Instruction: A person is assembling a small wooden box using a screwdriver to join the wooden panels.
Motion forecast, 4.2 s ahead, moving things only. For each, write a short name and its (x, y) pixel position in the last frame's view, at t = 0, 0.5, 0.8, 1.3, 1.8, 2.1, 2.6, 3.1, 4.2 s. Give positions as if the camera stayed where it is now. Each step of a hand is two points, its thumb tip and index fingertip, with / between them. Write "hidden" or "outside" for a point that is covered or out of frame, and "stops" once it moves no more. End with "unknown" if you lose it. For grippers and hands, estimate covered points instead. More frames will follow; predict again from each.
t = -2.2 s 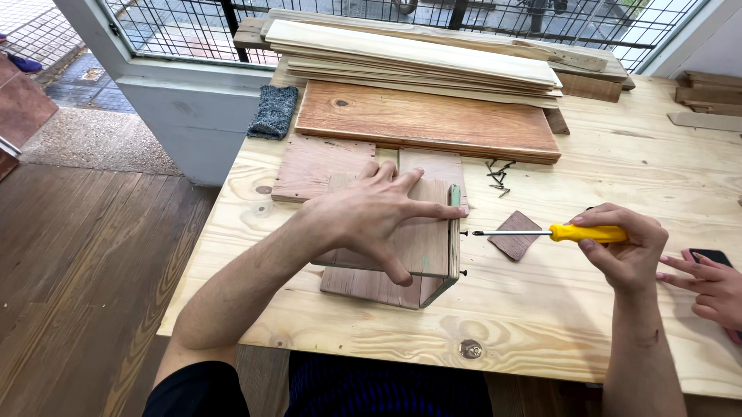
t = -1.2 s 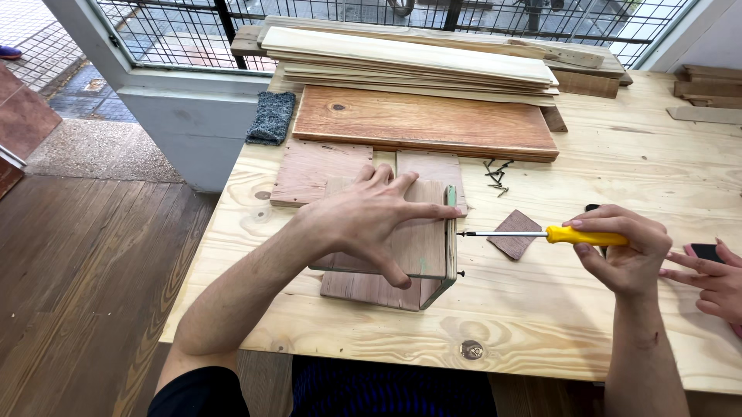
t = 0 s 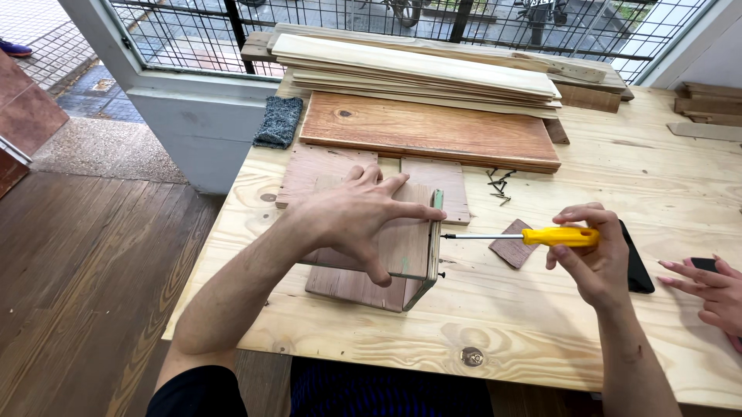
yellow-handled screwdriver: (526, 236) (519, 237) (519, 236) (519, 240) (516, 238) (507, 232) (507, 230) (507, 227) (500, 223)
partly assembled wooden box: (373, 243) (373, 243) (372, 242) (371, 243) (369, 242) (359, 233) stops
black screw: (445, 236) (442, 236) (442, 234) (442, 236) (439, 232) (428, 221) (430, 221) (429, 220) (423, 219)
black screw: (442, 275) (442, 275) (442, 275) (442, 275) (442, 275) (427, 259) (419, 257) stops
left hand: (386, 287)/(446, 217) (381, 287)/(444, 215) (382, 287)/(444, 216) (383, 287)/(445, 219) (382, 284)/(441, 215) (374, 271)/(430, 205) (377, 272)/(432, 204) (373, 271)/(411, 175) (366, 266)/(412, 175)
right hand: (562, 242)/(573, 220) (561, 237)/(567, 214) (558, 241)/(567, 215) (561, 243)/(571, 214) (558, 240)/(569, 216) (547, 241)/(556, 219) (546, 236)/(555, 216) (544, 238)/(557, 216) (528, 222)/(517, 225)

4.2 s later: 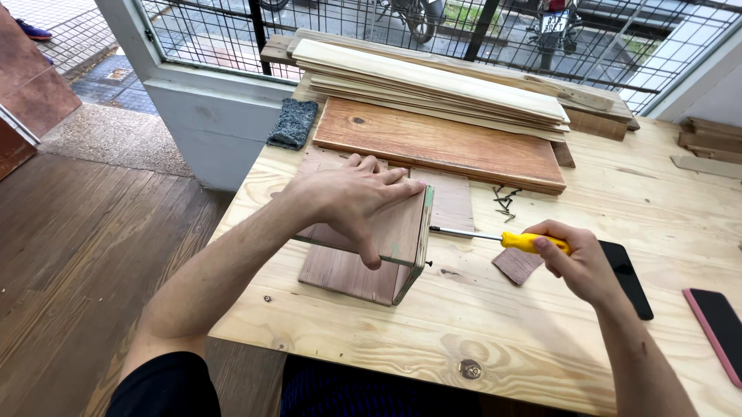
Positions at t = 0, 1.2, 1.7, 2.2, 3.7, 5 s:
yellow-handled screwdriver: (506, 239) (502, 239) (503, 245) (502, 244) (511, 239) (519, 271)
partly assembled wooden box: (365, 235) (364, 234) (365, 234) (366, 233) (368, 229) (362, 206)
black screw: (432, 228) (431, 230) (431, 230) (431, 230) (435, 227) (414, 228)
left hand: (375, 269)/(424, 184) (434, 177)/(419, 190) (441, 179)/(414, 192) (443, 201)/(427, 188) (444, 193)/(422, 198) (421, 172)/(419, 166)
right hand: (534, 239)/(523, 241) (523, 248)/(529, 226) (529, 253)/(535, 235) (527, 253)/(531, 237) (541, 231)/(532, 242) (540, 280)/(533, 266)

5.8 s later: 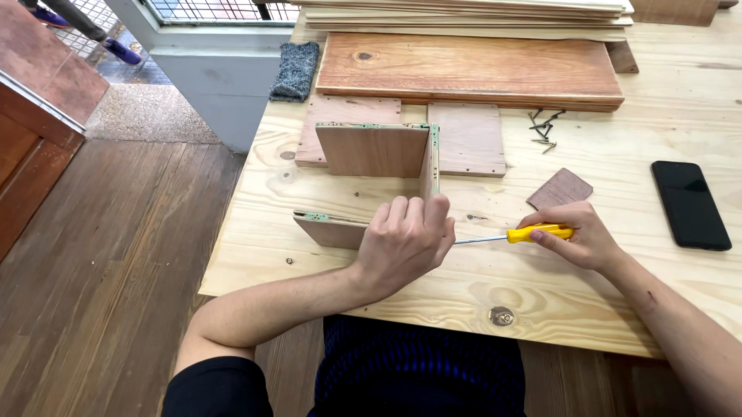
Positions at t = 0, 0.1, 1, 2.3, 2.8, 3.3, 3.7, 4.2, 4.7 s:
yellow-handled screwdriver: (512, 236) (514, 235) (541, 215) (546, 205) (546, 190) (540, 196) (543, 196) (532, 196) (534, 186)
partly assembled wooden box: (377, 185) (377, 187) (391, 173) (383, 176) (372, 176) (369, 171) stops
black screw: hidden hidden (460, 207) (455, 188) stops
left hand: (446, 215)/(428, 212) (448, 215)/(420, 209) (479, 132)/(454, 127) (452, 110)/(427, 111) (403, 175)/(429, 144) (407, 174)/(433, 145) (414, 172)/(434, 145) stops
right hand: (530, 233)/(519, 230) (534, 230)/(522, 228) (566, 218)/(554, 206) (572, 209)/(563, 199) (574, 190)/(563, 177) (566, 198)/(557, 183) (568, 197)/(561, 185) (562, 197)/(546, 185) (575, 181)/(554, 171)

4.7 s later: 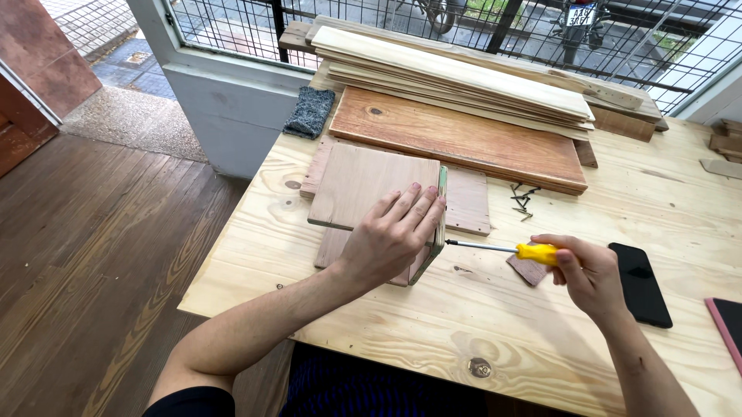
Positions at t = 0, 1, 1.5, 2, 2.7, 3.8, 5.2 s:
yellow-handled screwdriver: (519, 250) (506, 251) (502, 247) (508, 245) (516, 245) (550, 242) (584, 226)
right hand: (556, 251)/(537, 241) (558, 252)/(562, 226) (564, 256)/(573, 230) (567, 260)/(579, 228) (560, 265)/(572, 234) (551, 268)/(575, 235) (527, 200)/(525, 195)

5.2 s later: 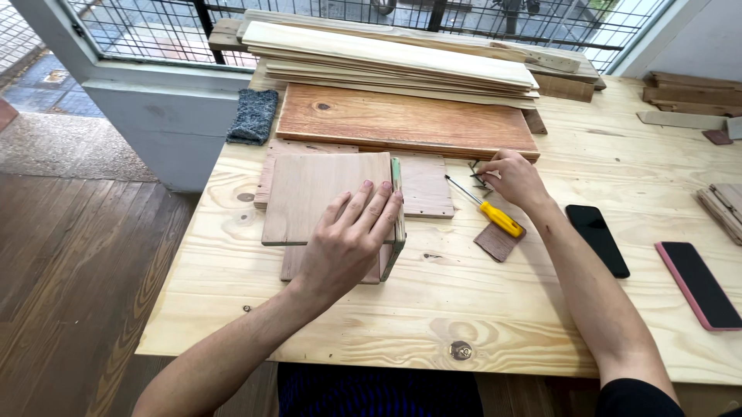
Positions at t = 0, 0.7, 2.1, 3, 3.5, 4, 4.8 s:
partly assembled wooden box: (336, 215) (344, 222) (347, 231) (352, 234) (354, 254) stops
black screw: hidden hidden (421, 189) (427, 191) (429, 206) stops
left hand: (373, 221)/(400, 195) (371, 238)/(409, 210) (387, 195)/(403, 171) (400, 195)/(413, 173) (412, 190)/(385, 215) stops
right hand: (485, 175)/(482, 171) (469, 165)/(472, 159) (426, 190)/(423, 186) (429, 197)/(425, 179) (432, 208)/(423, 193) stops

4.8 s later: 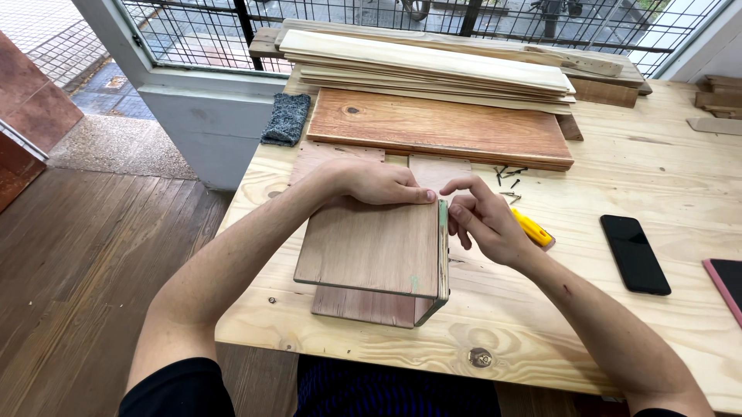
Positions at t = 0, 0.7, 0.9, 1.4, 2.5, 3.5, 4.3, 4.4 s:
yellow-handled screwdriver: (525, 224) (531, 203) (536, 207) (534, 216) (529, 220) stops
right hand: (455, 209)/(443, 193) (544, 216)/(550, 205) (567, 213)/(562, 197) (572, 219)/(562, 207) (572, 218)/(569, 199) (569, 224)/(567, 202) stops

